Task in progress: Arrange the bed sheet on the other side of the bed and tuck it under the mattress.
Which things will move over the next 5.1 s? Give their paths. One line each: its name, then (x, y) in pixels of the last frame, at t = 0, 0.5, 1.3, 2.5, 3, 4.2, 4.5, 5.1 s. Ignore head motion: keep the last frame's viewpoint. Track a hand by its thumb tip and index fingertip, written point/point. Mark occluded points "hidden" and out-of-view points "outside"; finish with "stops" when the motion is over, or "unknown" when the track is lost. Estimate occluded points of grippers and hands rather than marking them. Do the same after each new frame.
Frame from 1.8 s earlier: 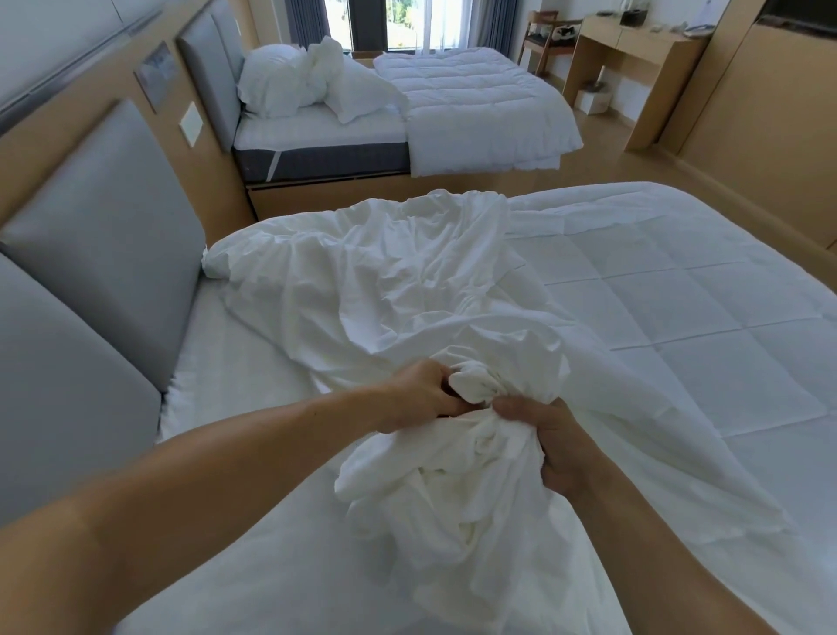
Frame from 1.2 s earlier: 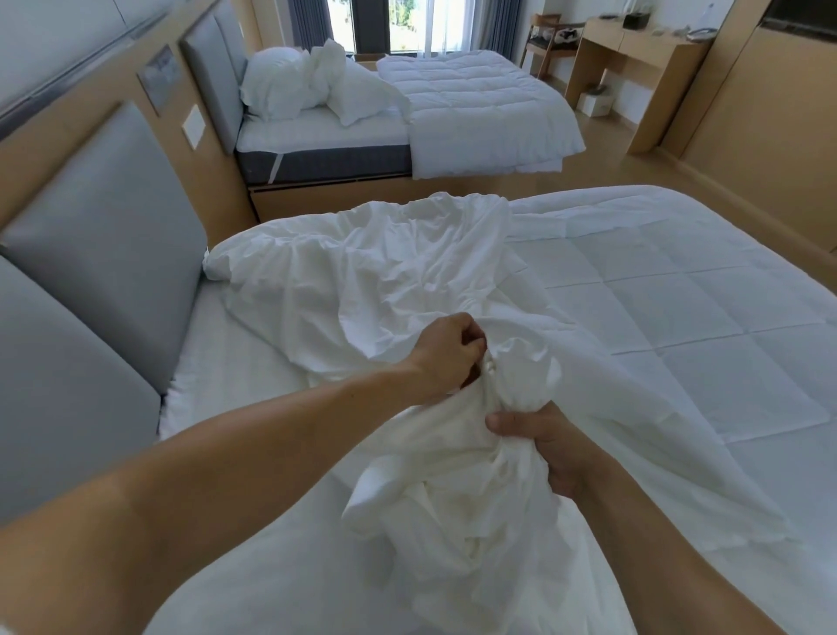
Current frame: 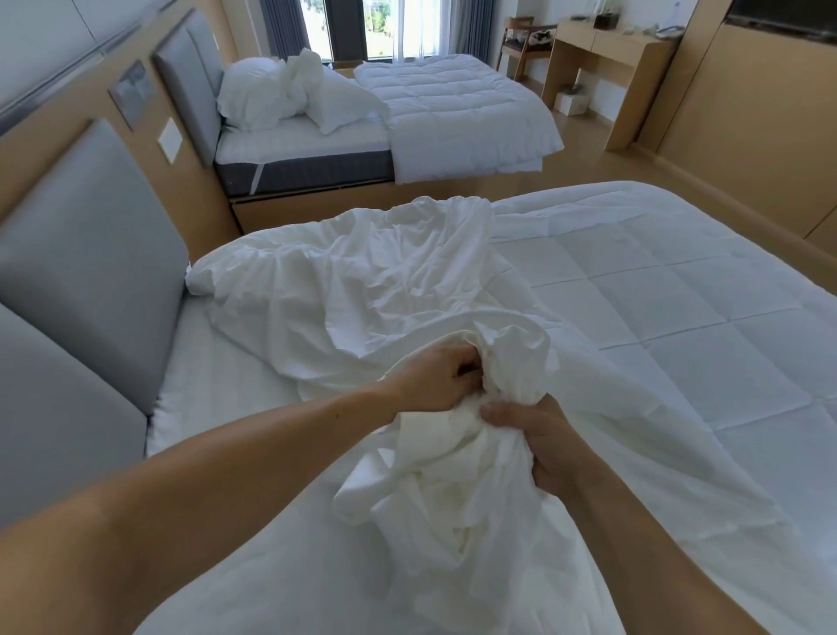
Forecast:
white duvet cover sheet: (429, 338) (435, 317) (441, 359) (426, 349) (428, 355) (416, 360) (428, 369) (418, 386)
left hand: (482, 373)/(488, 375) (474, 353)/(467, 352) (455, 318)/(468, 299) (416, 391)/(418, 383) (480, 427)/(474, 400) (435, 420)/(438, 403) (457, 436)/(438, 420) (433, 463)/(442, 451)
right hand: (477, 417)/(471, 383) (483, 418)/(471, 395) (489, 406)/(481, 385) (491, 411)/(484, 387) (494, 443)/(472, 402) (476, 426)/(452, 400) (482, 432)/(459, 414) (477, 464)/(471, 419)

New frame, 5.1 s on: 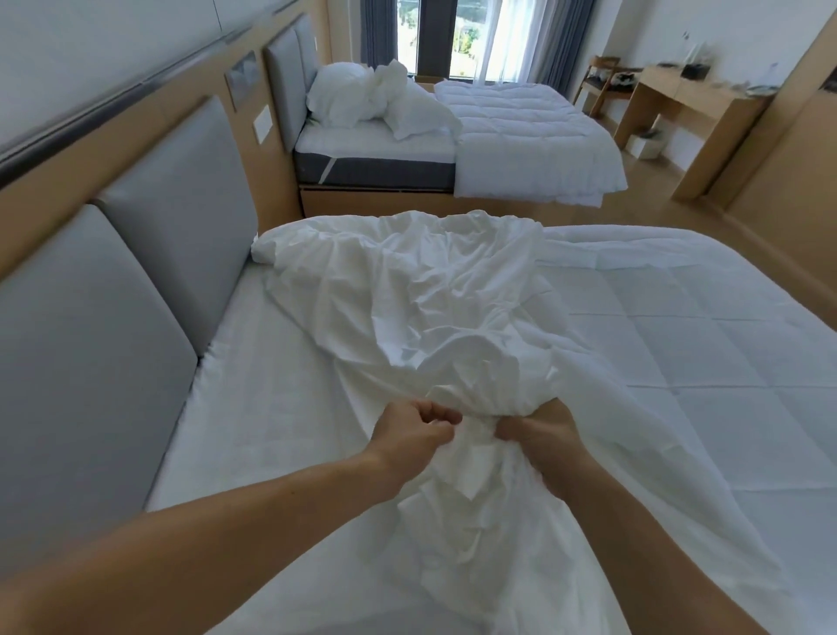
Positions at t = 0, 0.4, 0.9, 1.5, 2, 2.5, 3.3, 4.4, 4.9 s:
white duvet cover sheet: (451, 360) (440, 360) (437, 351) (428, 340) (437, 321) (401, 306) (422, 301) (483, 390) (484, 374)
left hand: (451, 430)/(461, 421) (491, 412)/(488, 429) (476, 396)/(484, 396) (463, 413)/(453, 393) (429, 445)/(423, 412) (405, 403)/(375, 384) (449, 411)/(456, 401) (528, 473)/(516, 454) (485, 465)/(478, 445)
right hand: (490, 436)/(492, 398) (466, 423)/(487, 371) (475, 437)/(442, 395) (443, 392)/(414, 401) (428, 425)/(364, 395) (401, 382)/(386, 372) (421, 335)/(398, 338) (621, 569)/(598, 497) (596, 506)/(584, 495)

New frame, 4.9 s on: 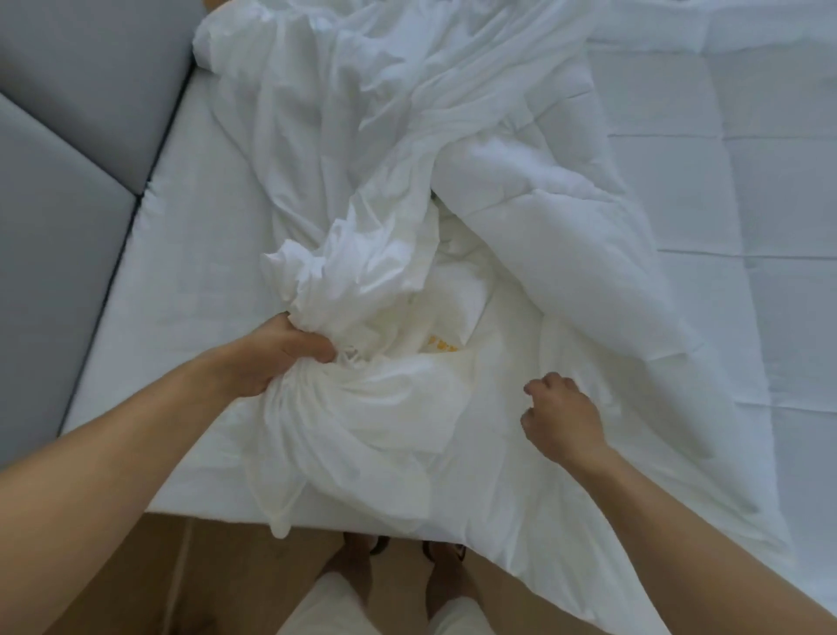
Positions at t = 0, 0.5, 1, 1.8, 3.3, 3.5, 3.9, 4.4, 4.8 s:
white duvet cover sheet: (366, 229) (266, 221) (267, 239) (222, 208) (167, 171) (148, 148) (122, 141) (151, 134) (143, 138)
white quilted duvet: (667, 295) (667, 295) (667, 295) (560, 269) (540, 226) (547, 214) (540, 209) (542, 212) (553, 208)
left hand: (335, 361)/(354, 330) (77, 319)/(141, 270) (194, 369)/(216, 333) (156, 358)/(191, 326) (124, 334)/(156, 290) (119, 318)/(150, 274) (88, 289)/(128, 238) (109, 275)/(153, 233) (119, 283)/(160, 242)
right hand: (537, 408)/(532, 392) (395, 438)/(389, 386) (332, 423)/(337, 414) (336, 400)/(336, 381) (241, 333)/(229, 318) (143, 216)/(140, 192) (160, 282)/(176, 274) (156, 277)/(171, 276) (181, 275)/(200, 281)

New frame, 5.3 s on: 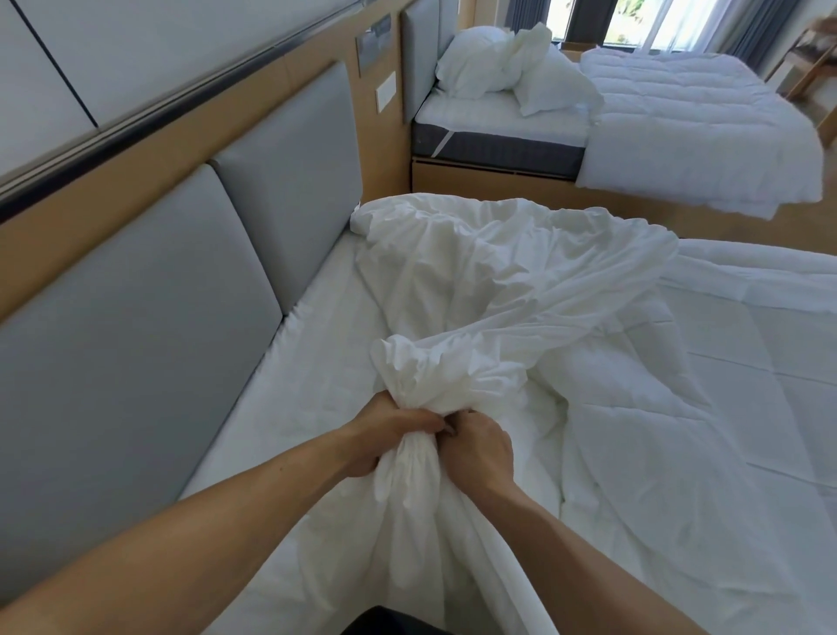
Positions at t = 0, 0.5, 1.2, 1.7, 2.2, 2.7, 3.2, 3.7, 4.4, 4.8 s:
white duvet cover sheet: (458, 340) (460, 344) (468, 346) (482, 356) (481, 357) (475, 361) (475, 355) (475, 360) (476, 378) (477, 373)
white quilted duvet: (687, 426) (693, 427) (711, 437) (732, 444) (721, 443) (710, 441) (697, 431) (720, 443) (688, 431) (636, 416)
left hand: (447, 430)/(446, 408) (419, 374)/(447, 394) (439, 455)/(460, 444) (478, 456)/(480, 443) (452, 430)/(467, 425) (439, 430)/(460, 440) (467, 446)/(461, 464) (411, 368)/(427, 373) (356, 410)/(363, 410) (333, 406)/(349, 413)
right hand: (448, 427)/(442, 438) (450, 426)/(447, 439) (456, 438)/(469, 426) (483, 448)/(490, 435) (501, 438)/(512, 432) (485, 461)/(487, 441) (463, 460)/(470, 445) (533, 461)/(530, 456) (556, 510)/(604, 499) (440, 466)/(446, 474)

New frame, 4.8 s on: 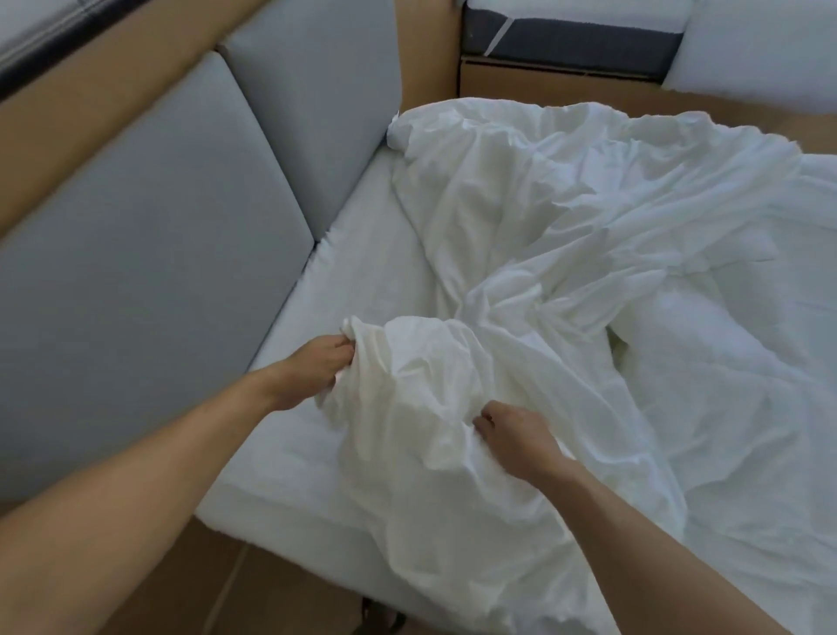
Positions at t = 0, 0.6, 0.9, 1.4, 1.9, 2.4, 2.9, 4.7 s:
white duvet cover sheet: (530, 314) (535, 314) (525, 316) (526, 336) (545, 352) (552, 349) (539, 347) (523, 325)
white quilted duvet: (739, 380) (757, 382) (733, 384) (766, 414) (782, 417) (764, 409) (724, 391) (704, 370)
left hand: (361, 344)/(379, 353) (400, 361)/(391, 385) (377, 383)/(368, 406) (378, 407)/(357, 417) (438, 446)/(405, 418) (444, 462)/(433, 453) (412, 437)/(398, 456) (460, 428)/(476, 438)
right hand: (478, 413)/(484, 422) (495, 414)/(511, 364) (487, 414)/(496, 425) (476, 468)/(486, 451) (566, 503)/(585, 501) (488, 468)/(504, 406) (526, 420)/(525, 421) (474, 367)/(475, 373)

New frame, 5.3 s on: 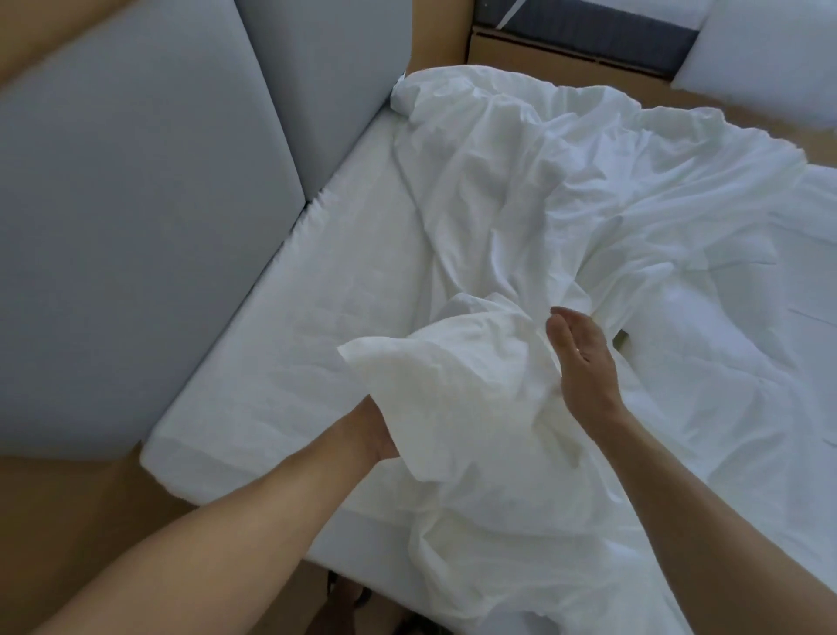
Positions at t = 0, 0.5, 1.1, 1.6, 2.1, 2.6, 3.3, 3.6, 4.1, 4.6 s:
white duvet cover sheet: (545, 304) (556, 307) (568, 310) (569, 323) (529, 321) (462, 339) (459, 348) (457, 341) (479, 364) (389, 370)
white quilted duvet: (754, 379) (796, 398) (804, 400) (796, 410) (814, 478) (746, 521) (628, 580) (616, 541) (688, 535) (579, 543)
right hand: (544, 314)/(547, 309) (547, 397)/(554, 407) (499, 437)/(492, 353) (423, 487)/(458, 385) (513, 455)/(526, 461) (626, 485)/(635, 500) (419, 511)/(434, 493) (388, 487)/(398, 466) (546, 588)/(561, 613) (288, 425)/(329, 389)

